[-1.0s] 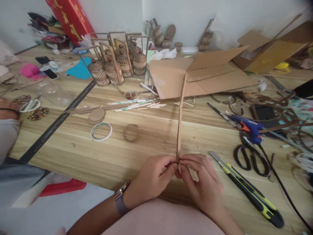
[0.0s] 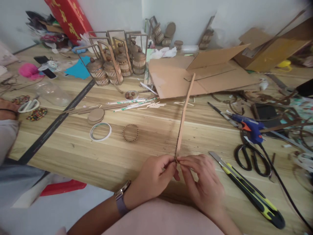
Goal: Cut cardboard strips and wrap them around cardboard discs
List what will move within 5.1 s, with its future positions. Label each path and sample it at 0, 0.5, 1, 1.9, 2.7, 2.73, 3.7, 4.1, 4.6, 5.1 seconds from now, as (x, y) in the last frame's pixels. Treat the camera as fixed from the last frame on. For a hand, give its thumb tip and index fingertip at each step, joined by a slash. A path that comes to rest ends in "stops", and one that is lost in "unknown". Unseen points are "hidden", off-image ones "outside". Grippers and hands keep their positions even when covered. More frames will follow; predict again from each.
long cardboard strip: (183, 118) (184, 117) (192, 120) (172, 120) (176, 123) (176, 122) (196, 114) (195, 113) (196, 113) (185, 112)
black scissors: (250, 154) (250, 154) (250, 154) (250, 154) (250, 154) (250, 154) (225, 167) (213, 173) (210, 174) (207, 176)
left hand: (176, 163)/(180, 176) (178, 161)/(182, 169) (176, 161)/(185, 167) (178, 164)/(180, 171) (179, 168)/(180, 178) (179, 168)/(180, 177) (181, 157)/(181, 170) (182, 151)/(186, 154) (185, 154)/(190, 158) (184, 155)/(188, 166)
right hand: (184, 164)/(180, 165) (178, 165)/(177, 164) (183, 161)/(180, 162) (183, 163)/(180, 161) (187, 164)/(186, 166) (189, 165)/(187, 166) unknown

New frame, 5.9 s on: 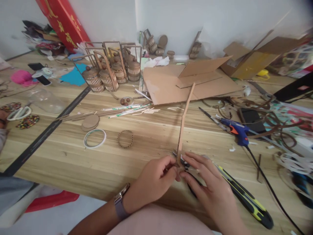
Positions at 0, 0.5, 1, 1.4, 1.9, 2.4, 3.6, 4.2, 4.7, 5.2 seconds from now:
long cardboard strip: (183, 120) (168, 125) (167, 126) (174, 126) (175, 127) (176, 129) (178, 130) stops
black scissors: (188, 174) (188, 174) (188, 174) (188, 174) (188, 174) (188, 174) (188, 174) (188, 171) (197, 175) (190, 176)
left hand: (175, 169)/(179, 176) (181, 170)/(180, 177) (181, 172)/(181, 179) (178, 174)/(180, 182) (174, 167)/(172, 179) (173, 170)/(171, 183) (174, 171)/(177, 182) (171, 162)/(173, 175) (166, 155)/(169, 166) (164, 154)/(166, 165)
right hand: (186, 171)/(183, 160) (182, 168)/(178, 169) (184, 168)/(181, 172) (188, 166)/(184, 170) (181, 169)/(176, 169) (185, 166)/(180, 167) (184, 169)/(181, 170) (190, 173)/(188, 167) (202, 186)/(198, 171) (194, 186)/(184, 165)

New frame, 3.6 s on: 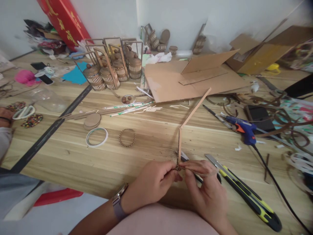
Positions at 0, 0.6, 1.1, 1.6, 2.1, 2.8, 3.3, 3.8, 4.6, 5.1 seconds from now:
long cardboard strip: (180, 129) (179, 128) (182, 129) (180, 130) (181, 130) (183, 130) (186, 130) (168, 131) (184, 132) (172, 132)
black scissors: (193, 172) (191, 171) (201, 175) (193, 176) (191, 176) (197, 180) (197, 181) (198, 182) (217, 178) (217, 178)
left hand: (176, 171)/(180, 182) (173, 161)/(175, 174) (168, 154)/(171, 165) (166, 153)/(168, 164) (169, 157)/(169, 169) (171, 161)/(171, 173) (173, 164)/(173, 176) (173, 164)/(166, 178) (174, 162)/(172, 175) (179, 168)/(180, 177)
right hand: (187, 168)/(183, 170) (193, 172)/(191, 166) (205, 186)/(201, 171) (197, 186)/(187, 164) (197, 187)/(185, 165) (204, 190)/(189, 170) (203, 192)/(189, 171) (197, 190)/(186, 173) (180, 171)/(179, 163) (182, 167)/(179, 169)

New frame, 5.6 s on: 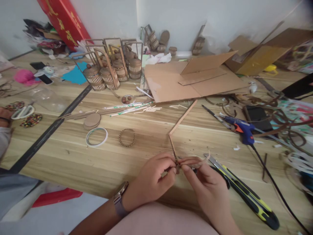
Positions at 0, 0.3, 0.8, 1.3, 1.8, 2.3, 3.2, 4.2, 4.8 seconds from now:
long cardboard strip: (170, 135) (172, 136) (181, 132) (179, 133) (180, 133) (181, 134) (185, 139) (183, 139) (184, 145)
left hand: (174, 169)/(177, 177) (173, 170)/(174, 178) (173, 165)/(174, 176) (176, 164)/(177, 172) (173, 165)/(176, 174) (174, 163)/(177, 172) (177, 165)/(178, 171) (176, 164)/(177, 172) (175, 167)/(183, 172)
right hand: (183, 164)/(180, 169) (183, 162)/(180, 165) (180, 167)/(176, 169) (180, 165)/(176, 165) (181, 167)/(175, 166) (178, 167)/(174, 166) (182, 167)/(178, 164) (179, 168)/(178, 167) (187, 165)/(182, 163)

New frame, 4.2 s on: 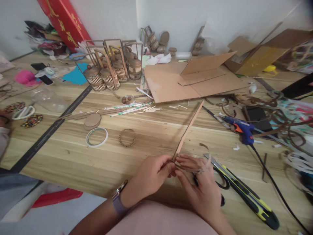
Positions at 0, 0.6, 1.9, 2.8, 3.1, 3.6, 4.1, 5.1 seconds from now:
long cardboard strip: (183, 139) (183, 144) (179, 148) (173, 150) (172, 148) (177, 147) stops
left hand: (175, 164)/(177, 172) (175, 167)/(182, 172) (175, 165)/(175, 175) (179, 172)/(183, 177) (181, 175)/(181, 171) (174, 165)/(177, 173) (176, 160)/(178, 170) (174, 159)/(177, 167)
right hand: (179, 168)/(178, 167) (187, 165)/(181, 163) (178, 168)/(179, 163) (189, 164)/(185, 166) (186, 165)/(182, 164) (180, 169)/(174, 167) (178, 165)/(176, 161) (178, 164)/(175, 160)

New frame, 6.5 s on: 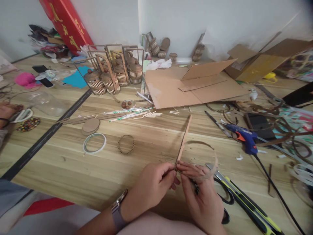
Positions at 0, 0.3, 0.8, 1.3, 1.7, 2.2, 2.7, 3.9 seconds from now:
left hand: (175, 172)/(180, 183) (175, 172)/(184, 177) (173, 171)/(176, 182) (173, 172)/(177, 179) (170, 173)/(174, 177) (171, 175)/(174, 181) (174, 169)/(174, 181) (175, 171)/(178, 182)
right hand: (183, 175)/(180, 173) (187, 174)/(182, 171) (182, 176)/(179, 176) (188, 170)/(183, 165) (181, 177)/(178, 177) (186, 172)/(181, 167) (177, 177)/(175, 174) (183, 175)/(180, 173)

